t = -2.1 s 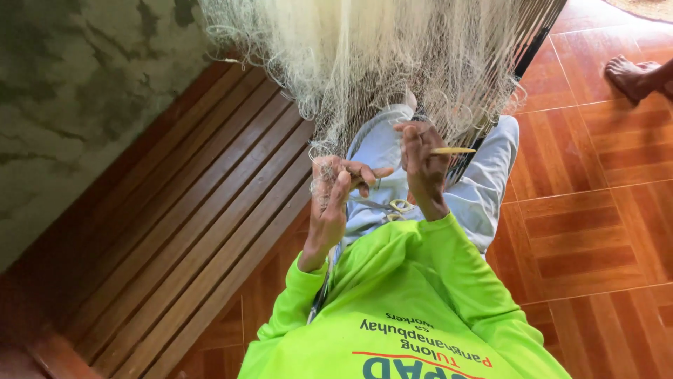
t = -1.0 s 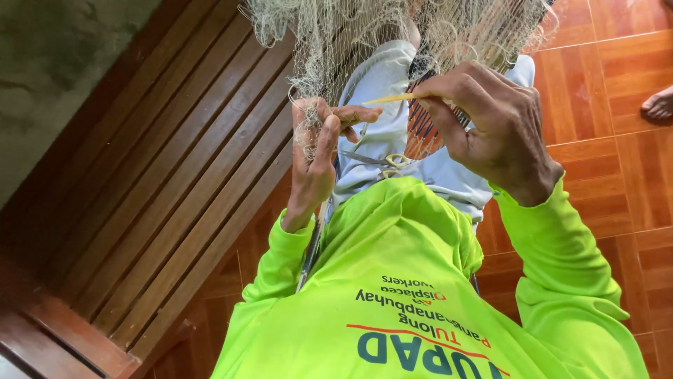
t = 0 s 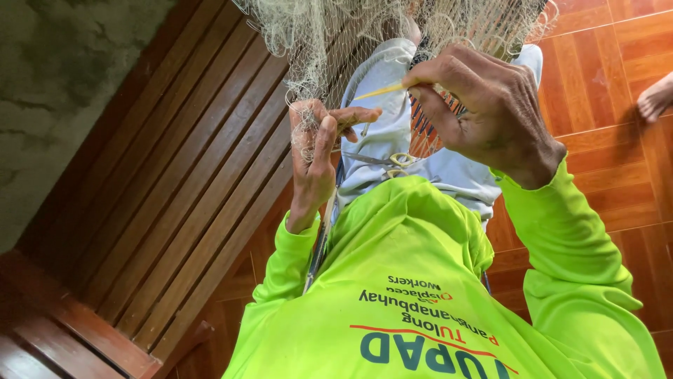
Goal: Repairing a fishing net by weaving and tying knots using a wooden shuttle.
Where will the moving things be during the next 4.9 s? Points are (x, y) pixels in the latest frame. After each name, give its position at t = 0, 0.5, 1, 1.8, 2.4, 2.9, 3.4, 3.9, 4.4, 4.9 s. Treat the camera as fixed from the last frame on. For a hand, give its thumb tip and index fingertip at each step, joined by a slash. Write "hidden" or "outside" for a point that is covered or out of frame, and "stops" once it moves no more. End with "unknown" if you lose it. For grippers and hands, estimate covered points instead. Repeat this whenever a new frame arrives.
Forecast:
wooden netting shuttle: (389, 89) (385, 104) (376, 125) (387, 85) (372, 112) (327, 101) (330, 116) (342, 151) (338, 151) (331, 150)
white fishing net: (379, 32) (382, 30) (383, 17) outside outside (374, 4) (372, 4) outside outside outside
left hand: (328, 118)/(334, 116) (332, 114)/(344, 116) (353, 120)/(357, 93) (356, 103)/(370, 110) (356, 104)/(376, 110) (312, 98)/(332, 105) (322, 117)/(339, 111) (350, 114)/(359, 116) (344, 113)/(352, 114) (334, 110)/(343, 112)
right hand: (421, 90)/(416, 83) (424, 101)/(415, 91) (409, 125)/(401, 110) (410, 100)/(401, 78) (381, 96)/(381, 103) (395, 100)/(386, 98) (383, 125)/(377, 123) (388, 144)/(387, 138) (427, 139)/(417, 138) (426, 134)/(416, 135)

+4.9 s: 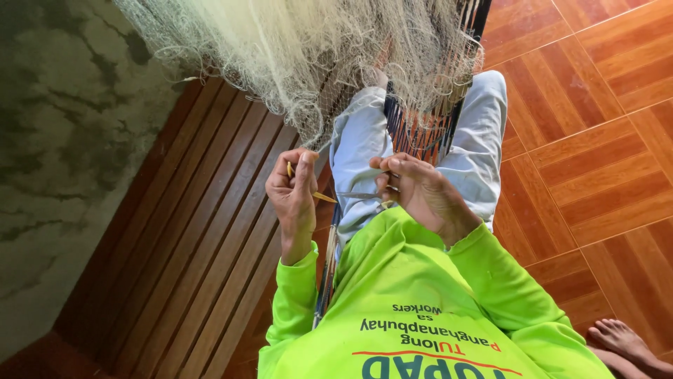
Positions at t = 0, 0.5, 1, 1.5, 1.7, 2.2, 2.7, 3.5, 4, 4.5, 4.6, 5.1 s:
wooden netting shuttle: (309, 191) (314, 195) (329, 201) (314, 198) (312, 196) (309, 188) (305, 196) (308, 194) (312, 198) (313, 202) (316, 202) (317, 193)
white fishing net: (305, 53) (316, 52) (305, 37) (311, 44) (310, 43) (310, 47) (308, 53) (311, 49) (313, 53) (309, 48) stops
left hand: (306, 156)/(314, 156) (314, 166)/(323, 162) (354, 177)/(359, 169) (342, 174)/(342, 172) (336, 174)/(337, 169) (335, 171)/(338, 171) (330, 177)/(334, 177) (327, 177)/(335, 176) (333, 183)/(338, 183) (334, 182)/(340, 178) (337, 182)/(343, 177) (340, 179)/(345, 179)
right hand: (392, 163)/(385, 165) (378, 178)/(375, 175) (366, 179)/(362, 177) (376, 167)/(370, 165) (362, 152)/(354, 155) (347, 169)/(325, 160) (349, 172)/(345, 169) (345, 175)/(325, 163) (346, 181)/(344, 179) (352, 164)/(344, 166) (346, 159)/(339, 166) (351, 173)/(327, 160)

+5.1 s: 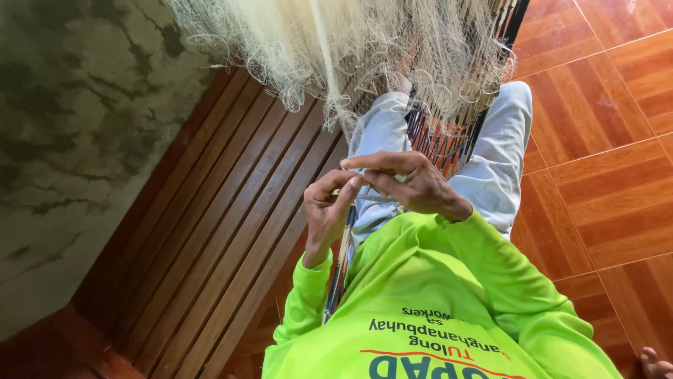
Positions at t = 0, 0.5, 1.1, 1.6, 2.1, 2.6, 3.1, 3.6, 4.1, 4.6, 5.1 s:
wooden netting shuttle: (335, 193) (333, 196) (340, 202) (342, 213) (357, 210) (375, 210) (386, 238) (413, 260) (460, 164) (466, 166) (465, 160)
left hand: (359, 180)/(364, 181) (355, 183)/(358, 186) (350, 178)/(343, 152) (359, 198)/(370, 190) (374, 197)/(379, 170) (392, 229)/(370, 156) (349, 174)/(368, 158) (330, 133)/(339, 122) (335, 151)/(365, 135) (316, 159)/(319, 164) (329, 158)/(336, 166)
right hand: (371, 175)/(349, 161) (366, 182)/(364, 175) (364, 161)/(363, 158) (370, 139)/(368, 137) (381, 154)/(381, 129) (382, 218)/(373, 209) (404, 210)/(398, 214) (386, 243)/(399, 230) (407, 145)/(378, 123) (426, 128)/(409, 140) (423, 124)/(407, 137)

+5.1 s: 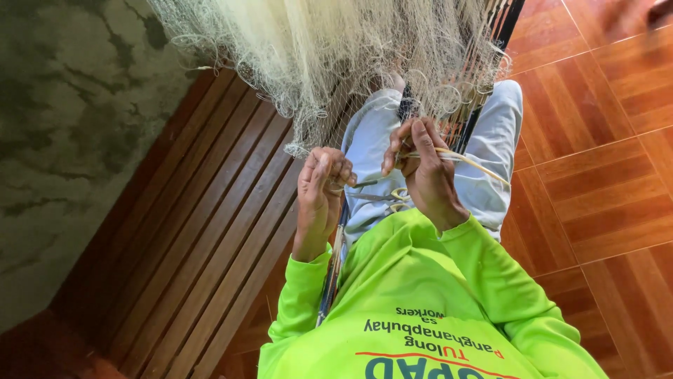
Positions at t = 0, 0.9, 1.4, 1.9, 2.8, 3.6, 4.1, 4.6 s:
wooden netting shuttle: (463, 160) (462, 147) (458, 143) (455, 144) (480, 151) (541, 186) (536, 177) (504, 214)
white fishing net: (336, 55) (331, 62) (329, 61) (331, 62) (323, 62) (322, 55) (319, 53) (319, 49)
left hand: (324, 156)/(331, 165) (316, 162)/(327, 170) (308, 168)/(322, 172) (338, 170)/(340, 167) (303, 170)/(318, 172) (323, 164)/(335, 170) (319, 164)/(331, 170) (326, 166)/(330, 170)
right hand: (420, 123)/(405, 135) (418, 120)/(404, 130) (414, 120)/(401, 130) (408, 123)/(396, 132) (441, 170)/(439, 133) (547, 185)/(513, 175) (533, 187)/(528, 171) (510, 220)/(498, 221)

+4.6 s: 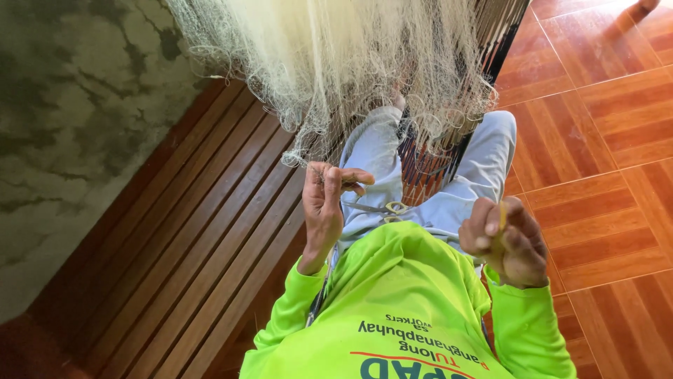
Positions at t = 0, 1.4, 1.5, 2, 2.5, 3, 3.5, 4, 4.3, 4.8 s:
wooden netting shuttle: (501, 226) (384, 169) (384, 167) (380, 166) (375, 164) (370, 165) (367, 172) (358, 185) (352, 213) (425, 237)
white fishing net: (336, 63) (352, 93) (354, 89) (351, 84) (343, 94) (343, 99) (344, 93) stops
left hand: (334, 172)/(337, 176) (320, 167)/(340, 186) (323, 168)/(339, 187) (333, 167)/(323, 200) (329, 173)/(329, 204) (330, 173)/(338, 197) (332, 171)/(339, 195) (340, 179)/(331, 210) (339, 175)/(332, 213) (336, 174)/(330, 210)
right hand: (506, 232)/(494, 232) (411, 168)/(392, 160) (409, 164)/(390, 159) (405, 165)/(389, 162) (398, 160)/(384, 160) (395, 160)/(386, 161) (394, 163)/(381, 168) (360, 186)/(351, 180) (347, 229)/(340, 230) (419, 239)/(407, 237)

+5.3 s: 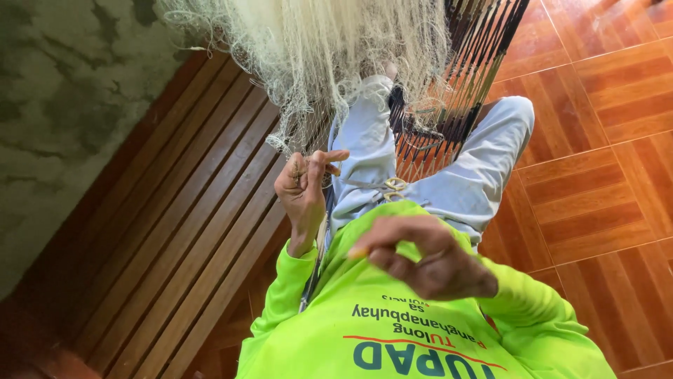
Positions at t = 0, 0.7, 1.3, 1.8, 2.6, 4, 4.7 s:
wooden netting shuttle: (368, 251) (288, 295) (339, 231) (335, 210) (330, 180) (389, 171) (374, 153)
white fishing net: (321, 53) (327, 33) (327, 32) (316, 27) (311, 29) (315, 38) (321, 29)
left hand: (317, 153)/(310, 190) (333, 157)/(339, 166) (323, 155)/(334, 154) (326, 160)/(341, 165) (328, 162)/(338, 187) (328, 161)/(341, 165) (331, 161)/(345, 184)
right hand: (373, 251)/(352, 246) (292, 303)/(278, 299) (369, 236)/(343, 231) (371, 143)/(359, 135) (338, 181)/(327, 174) (376, 171)/(375, 179) (364, 154)/(360, 159)

